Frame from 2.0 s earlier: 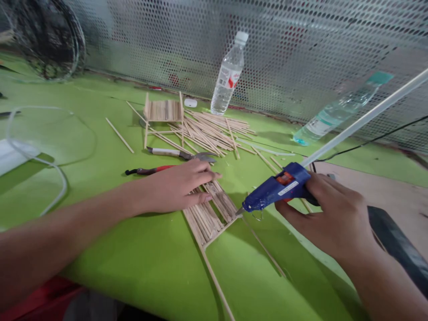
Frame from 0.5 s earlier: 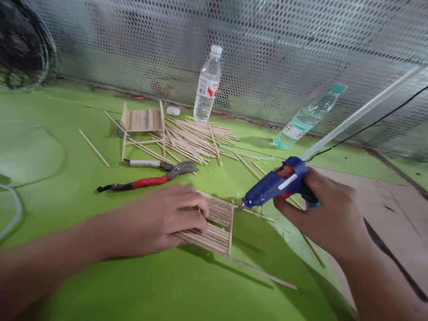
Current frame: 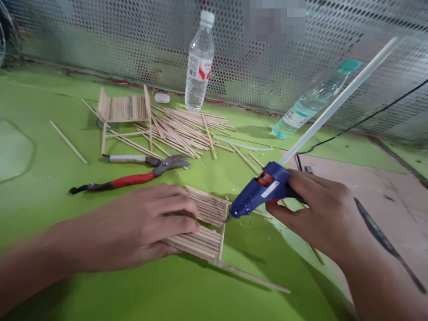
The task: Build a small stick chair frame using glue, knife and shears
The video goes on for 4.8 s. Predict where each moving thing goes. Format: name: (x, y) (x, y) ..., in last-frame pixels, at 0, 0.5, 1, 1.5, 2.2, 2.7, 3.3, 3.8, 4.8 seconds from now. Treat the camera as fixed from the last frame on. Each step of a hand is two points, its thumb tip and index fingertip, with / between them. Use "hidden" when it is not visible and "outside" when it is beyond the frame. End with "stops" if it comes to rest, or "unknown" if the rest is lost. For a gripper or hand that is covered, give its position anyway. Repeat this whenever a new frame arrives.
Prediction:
blue hot glue gun: (264, 189) (263, 190) (261, 191) (262, 188) (262, 189) (262, 189) (324, 135) (269, 106) (264, 112)
slatted stick panel with two long legs: (199, 224) (199, 224) (199, 224) (200, 224) (199, 224) (199, 223) (198, 216) (176, 195) (181, 196)
left hand: (181, 242)/(198, 231) (180, 239)/(197, 230) (179, 237)/(194, 231) (181, 236)/(196, 231) (181, 235)/(196, 232) (181, 235)/(196, 232) (182, 220)/(195, 219) (170, 175)/(170, 181) (180, 176)/(176, 177)
right hand: (272, 192)/(278, 195) (271, 191)/(277, 197) (272, 191)/(276, 199) (274, 188)/(274, 193) (275, 189)/(275, 191) (277, 188)/(274, 192) (310, 154)/(317, 152) (261, 115)/(270, 110) (289, 170)/(274, 168)

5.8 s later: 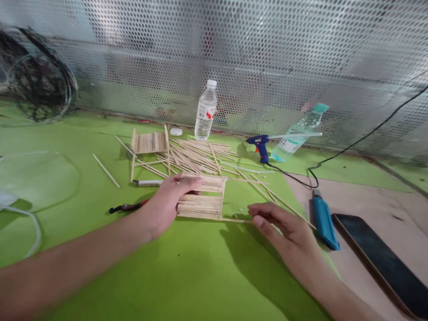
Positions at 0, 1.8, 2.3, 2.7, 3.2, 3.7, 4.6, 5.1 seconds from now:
slatted stick panel with two long legs: (202, 198) (214, 198) (208, 206) (207, 206) (207, 206) (210, 213) (220, 227) (218, 226)
left hand: (202, 177)/(195, 179) (198, 177)/(218, 193) (195, 177)/(219, 185) (191, 172)/(219, 186) (192, 175)/(217, 188) (195, 190)/(222, 183) (185, 155)/(170, 123) (161, 134)/(171, 132)

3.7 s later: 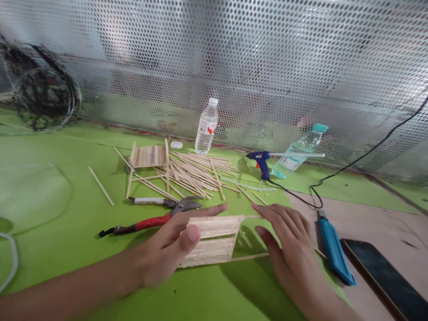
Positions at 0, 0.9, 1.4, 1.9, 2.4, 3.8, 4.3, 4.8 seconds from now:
slatted stick panel with two long legs: (210, 240) (220, 255) (218, 255) (217, 256) (216, 258) (227, 230) (247, 214) (282, 173)
left hand: (195, 217)/(223, 205) (185, 175)/(171, 140) (161, 153)/(171, 149) (187, 179)/(185, 162) (188, 181)/(185, 165) (184, 175)/(189, 180) (202, 198)/(201, 196) (209, 214)/(208, 212)
right hand: (264, 226)/(257, 210) (282, 232)/(272, 232) (280, 231)/(271, 231) (281, 234)/(271, 235) (281, 236)/(272, 236) (290, 223)/(281, 225) (305, 220)/(299, 218) (300, 213)/(291, 213)

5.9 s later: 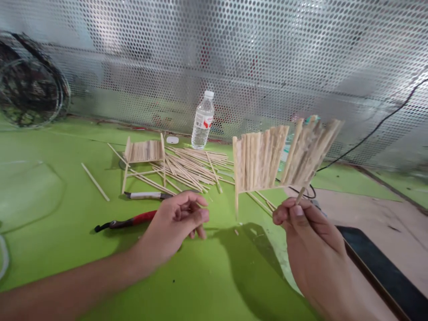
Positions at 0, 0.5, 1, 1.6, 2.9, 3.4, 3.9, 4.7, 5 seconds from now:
slatted stick panel with two long legs: (278, 157) (269, 164) (231, 169) (247, 195) (223, 248) (220, 254) (233, 258) (239, 270) (239, 272)
left hand: (209, 210)/(207, 210) (226, 238)/(232, 231) (218, 232)/(225, 233) (222, 247)/(225, 256) (232, 250)/(228, 238) (230, 253)/(221, 237) (231, 244)/(227, 254) (238, 262)/(233, 271) (240, 261)/(236, 272)
right hand: (293, 207)/(289, 209) (278, 211)/(273, 214) (264, 219)/(254, 229) (270, 213)/(258, 216) (243, 242)/(228, 231) (238, 244)/(226, 236) (246, 239)/(236, 222) (241, 252)/(241, 229) (241, 251)/(240, 231)

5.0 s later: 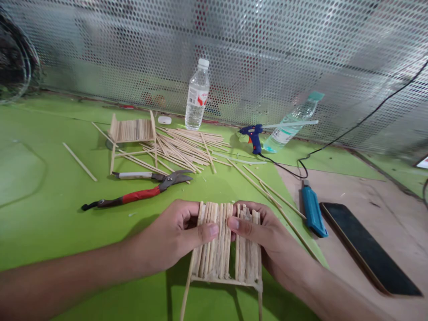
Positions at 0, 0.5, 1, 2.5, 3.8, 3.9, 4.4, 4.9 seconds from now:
slatted stick panel with two long legs: (227, 243) (225, 240) (219, 245) (217, 211) (233, 193) (236, 190) (239, 188) (246, 185)
left hand: (229, 233)/(224, 243) (224, 236)/(224, 234) (225, 249)/(226, 233) (214, 208)/(213, 208) (213, 211)/(217, 221) (217, 227)/(218, 224) (226, 235)/(224, 246) (210, 204)/(215, 207)
right hand: (230, 224)/(231, 208) (228, 225)/(232, 204) (223, 231)/(226, 220) (224, 219)/(217, 197) (245, 195)/(244, 194) (245, 196)/(243, 194) (245, 193)/(240, 186) (254, 189)/(249, 187)

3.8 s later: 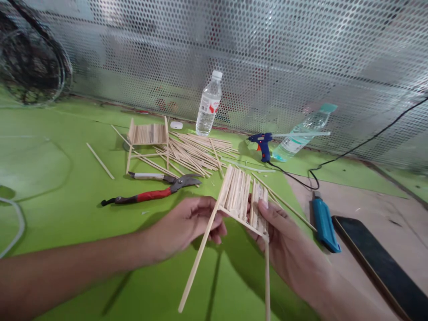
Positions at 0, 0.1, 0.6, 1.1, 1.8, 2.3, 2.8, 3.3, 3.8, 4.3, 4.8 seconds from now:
slatted stick panel with two long legs: (243, 199) (246, 196) (249, 194) (256, 191) (255, 193) (255, 192) (255, 193) (258, 190) (256, 193) (255, 192) (247, 198)
left hand: (223, 214)/(226, 225) (226, 231)/(227, 228) (236, 239)/(233, 250) (221, 207)/(226, 211) (210, 183)/(209, 197) (218, 207)/(221, 211) (223, 226)/(235, 232) (212, 201)/(225, 209) (217, 219)/(229, 199) (218, 241)/(238, 226) (238, 266)/(235, 246)
right hand: (255, 201)/(253, 200) (255, 202)/(253, 200) (255, 199)/(250, 192) (264, 196)/(258, 193) (262, 197)/(257, 193) (261, 197)/(255, 193) (263, 196)/(256, 192) (262, 195)/(258, 192) (261, 196)/(257, 192) (262, 196)/(256, 192) (258, 201)/(253, 196)

